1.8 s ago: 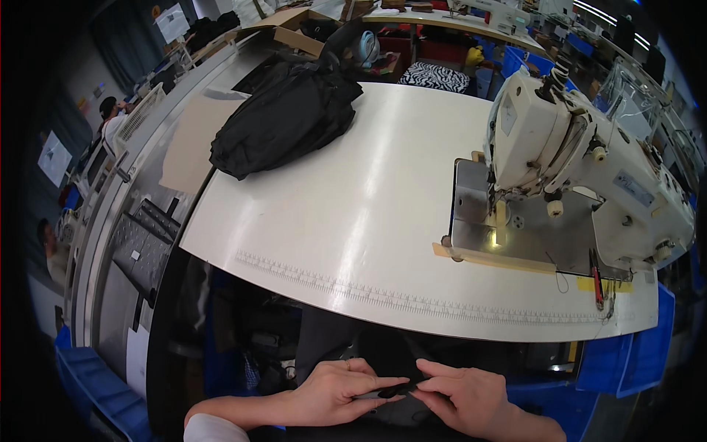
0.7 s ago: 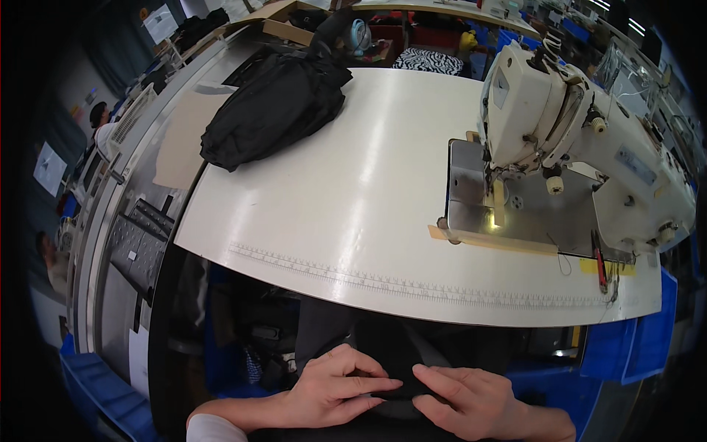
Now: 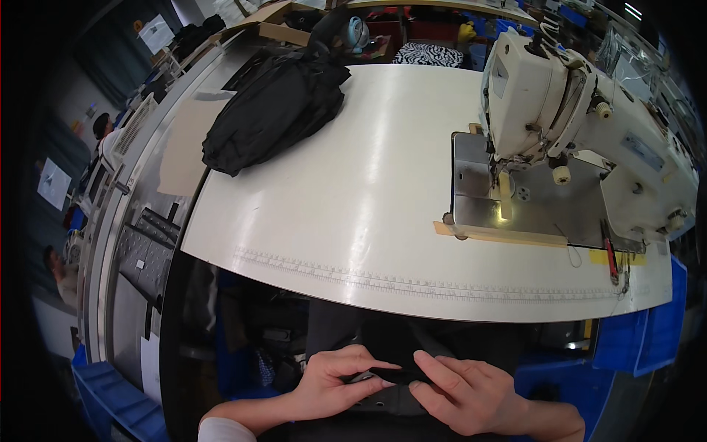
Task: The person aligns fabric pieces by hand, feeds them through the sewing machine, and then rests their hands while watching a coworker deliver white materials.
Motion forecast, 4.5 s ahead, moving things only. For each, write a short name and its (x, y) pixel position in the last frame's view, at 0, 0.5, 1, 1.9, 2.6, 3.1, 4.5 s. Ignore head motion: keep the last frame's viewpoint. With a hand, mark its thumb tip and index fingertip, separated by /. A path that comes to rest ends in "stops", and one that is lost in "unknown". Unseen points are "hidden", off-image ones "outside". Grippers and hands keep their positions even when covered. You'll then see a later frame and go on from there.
grey patterned fabric panel with black band: (395, 371) (391, 371) (384, 374) (379, 368) (380, 369) (383, 370) (415, 228)
left hand: (385, 386)/(397, 365) (392, 388)/(402, 369) (385, 393)/(398, 372) (380, 382)/(386, 367) (382, 386)/(389, 370) (388, 386)/(394, 371) (463, 202)/(466, 194)
right hand: (426, 387)/(420, 386) (422, 387)/(425, 379) (426, 386)/(415, 382) (403, 382)/(410, 378) (405, 384)/(414, 376) (406, 389)/(400, 369) (473, 219)/(464, 235)

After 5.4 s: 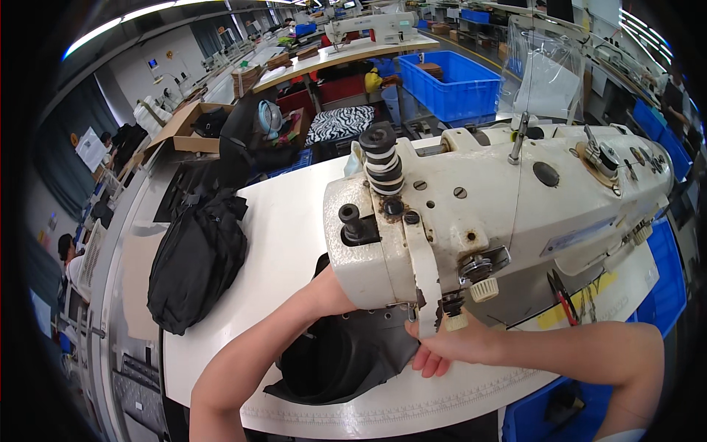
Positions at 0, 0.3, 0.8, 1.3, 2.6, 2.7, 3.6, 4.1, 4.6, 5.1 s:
grey patterned fabric panel with black band: (342, 348) (342, 347) (328, 333) (333, 341) (355, 326) (351, 330) (341, 323) (338, 343) (344, 364) (344, 369)
left hand: (391, 298)/(406, 263) (384, 298)/(403, 271) (383, 334)/(389, 317) (380, 336)/(401, 315) (400, 342)/(411, 326) (407, 343)/(418, 334) (401, 323)/(404, 312) (397, 324)/(391, 319) (403, 320)/(393, 316) (406, 321)/(391, 322)
right hand: (406, 324)/(415, 350) (410, 327)/(415, 338) (406, 320)/(418, 341) (413, 327)/(417, 339) (424, 318)/(436, 334) (425, 316)/(436, 332) (423, 309)/(437, 330) (444, 334)/(432, 325) (441, 345)/(430, 333) (437, 357)/(420, 341)

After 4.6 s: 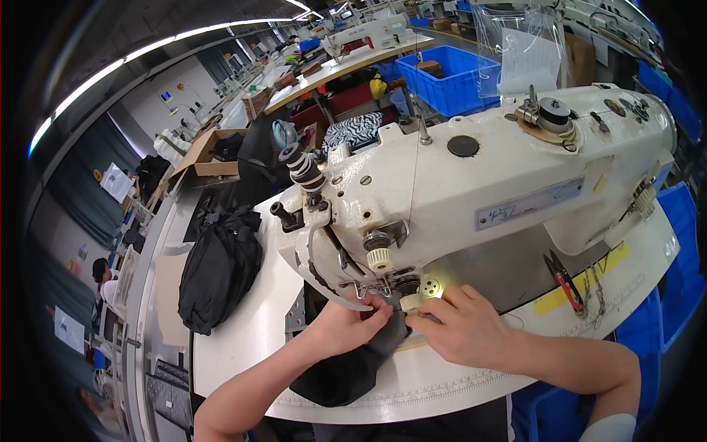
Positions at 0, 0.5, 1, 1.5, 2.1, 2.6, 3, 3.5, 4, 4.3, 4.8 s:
left hand: (394, 310)/(389, 307) (396, 310)/(385, 312) (394, 317)/(384, 309) (390, 314)/(386, 314) (401, 314)/(386, 307) (385, 313)/(381, 315) (383, 315)/(380, 315) (384, 320)/(379, 315) (382, 319)/(376, 320) (378, 320)/(371, 320) (380, 327)/(382, 316)

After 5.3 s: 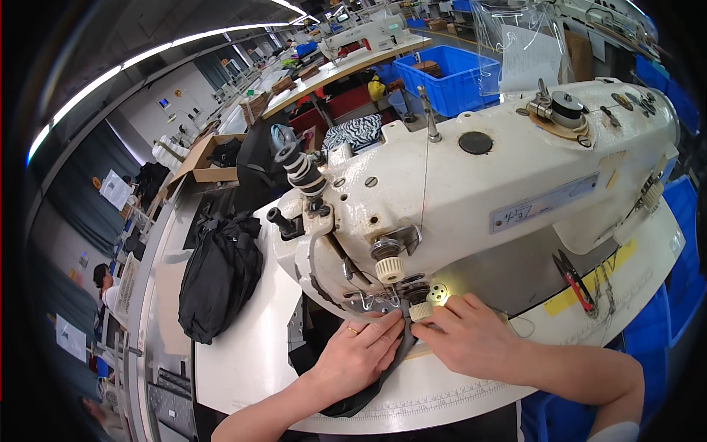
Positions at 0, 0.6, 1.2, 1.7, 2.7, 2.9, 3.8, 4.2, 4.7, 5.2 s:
grey patterned fabric panel with black band: (337, 347) (342, 328) (339, 319) (339, 351) (345, 360) (330, 354) (335, 315) (336, 311) (338, 307) (332, 304)
left hand: (394, 343)/(404, 323) (397, 345)/(401, 324) (392, 338)/(398, 317) (400, 327)/(395, 315) (393, 326)/(390, 314) (400, 344)/(399, 310) (406, 338)/(401, 305) (391, 356)/(400, 320) (393, 357)/(404, 324) (388, 346)/(396, 313)
right hand: (439, 342)/(427, 329) (446, 331)/(422, 319) (446, 328)/(439, 321) (441, 325)/(434, 318) (436, 327)/(434, 319) (439, 324)/(430, 314) (443, 313)/(434, 304) (442, 318)/(424, 312) (445, 320)/(422, 314) (445, 320)/(445, 318)

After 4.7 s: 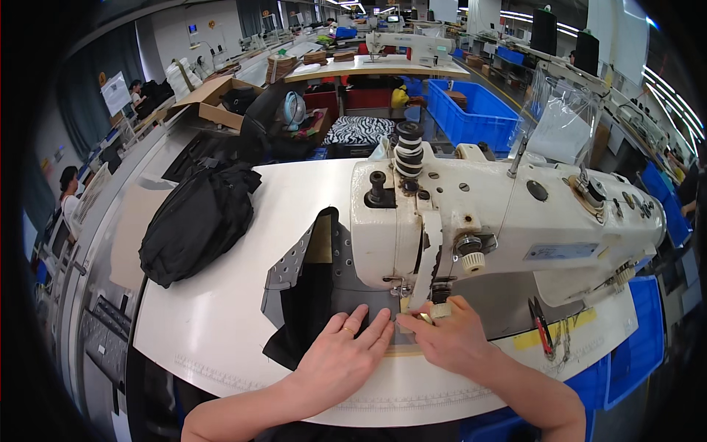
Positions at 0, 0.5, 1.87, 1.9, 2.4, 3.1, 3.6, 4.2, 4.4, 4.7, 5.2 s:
grey patterned fabric panel with black band: (324, 290) (317, 286) (333, 278) (333, 279) (306, 297) (271, 269) (286, 339) (323, 316) (334, 310) (346, 309) (342, 308)
left hand: (367, 353)/(387, 323) (366, 340)/(382, 311) (370, 334)/(379, 303) (370, 336)/(379, 305) (349, 335)/(347, 326) (287, 342)/(289, 325) (332, 364)/(346, 339) (369, 331)/(384, 308) (378, 324)/(393, 303) (310, 260)/(297, 244) (176, 229)/(178, 229)
right hand: (421, 330)/(404, 318) (422, 329)/(422, 328) (432, 335)/(411, 330) (433, 339)/(412, 336) outside (321, 393)/(307, 365) (377, 379)/(353, 359) (406, 342)/(392, 329) (416, 340)/(401, 325) (419, 350)/(398, 343) (412, 358)/(389, 354)

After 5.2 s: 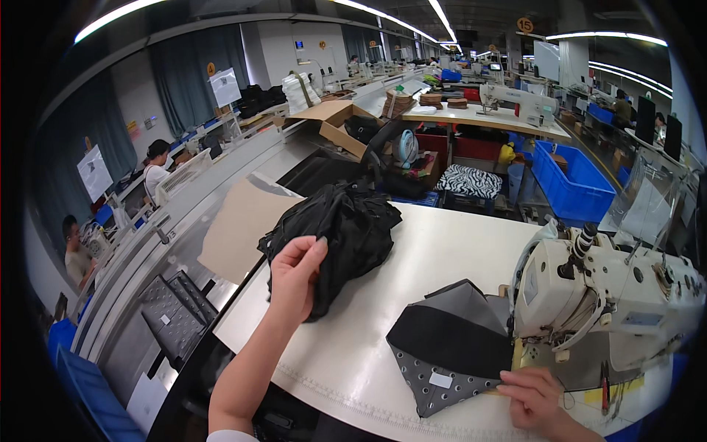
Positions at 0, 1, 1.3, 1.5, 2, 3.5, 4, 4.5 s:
grey patterned fabric panel with black band: (453, 347) (458, 323) (458, 323) (458, 323) (458, 323) (458, 323) (438, 390) (437, 393)
black lining piece with pocket and label: (329, 245) (379, 379) (384, 381) (379, 379) (372, 385) (442, 327) (436, 331) (432, 330)
plain black fabric piece: hidden (356, 299) (331, 237) (321, 229) (315, 232) stops
left hand: (323, 246)/(325, 246) (326, 301)/(317, 290) (301, 207)/(304, 191) (306, 191)/(303, 171) (414, 409)/(428, 392) (463, 357)/(488, 340) (463, 367)/(493, 355) (472, 372)/(492, 366)
right hand: (511, 395)/(499, 389) (442, 387)/(437, 377) (446, 387)/(442, 379) (442, 387)/(439, 376) (440, 402)/(439, 400) (438, 422)/(455, 386) (496, 401)/(491, 385) (499, 403)/(494, 387)

